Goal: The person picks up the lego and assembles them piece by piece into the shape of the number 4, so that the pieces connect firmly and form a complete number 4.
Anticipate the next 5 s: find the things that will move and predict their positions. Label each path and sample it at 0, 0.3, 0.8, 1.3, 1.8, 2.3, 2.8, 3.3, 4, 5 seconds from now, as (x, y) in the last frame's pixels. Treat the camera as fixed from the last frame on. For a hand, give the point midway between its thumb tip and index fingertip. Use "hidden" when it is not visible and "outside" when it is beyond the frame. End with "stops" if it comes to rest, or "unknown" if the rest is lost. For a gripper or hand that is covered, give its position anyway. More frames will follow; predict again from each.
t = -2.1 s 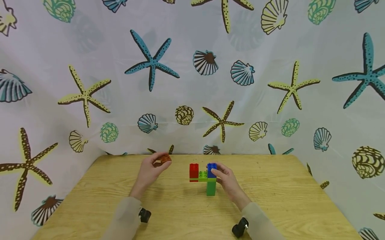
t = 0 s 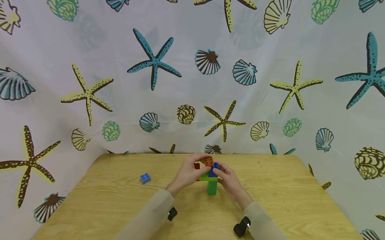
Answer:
left hand: (199, 157) (200, 156) (202, 157) (203, 159) (204, 159) (203, 159) (203, 160) (203, 160) (196, 156) (174, 156)

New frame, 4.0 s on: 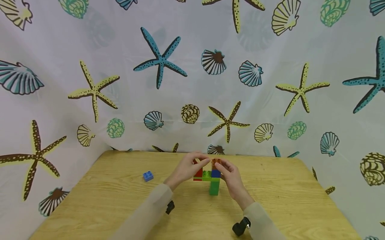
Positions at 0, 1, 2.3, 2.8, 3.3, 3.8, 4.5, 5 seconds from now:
light blue lego brick: (148, 176) (148, 176) (148, 176) (149, 175) (149, 176) (154, 176) (172, 169) (182, 166)
left hand: (199, 156) (178, 155) (147, 165) (147, 168) (147, 171) (151, 169) (168, 162) (177, 160)

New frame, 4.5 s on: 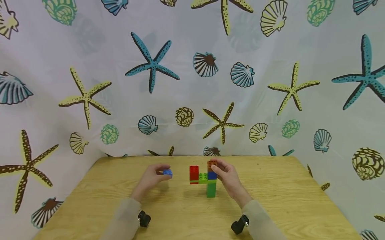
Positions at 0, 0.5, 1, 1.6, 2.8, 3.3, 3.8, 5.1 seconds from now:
light blue lego brick: (167, 173) (177, 169) (183, 165) (191, 165) stops
left hand: (163, 166) (173, 163) (177, 159) (185, 159) (187, 159) (186, 159) (186, 159) (185, 162)

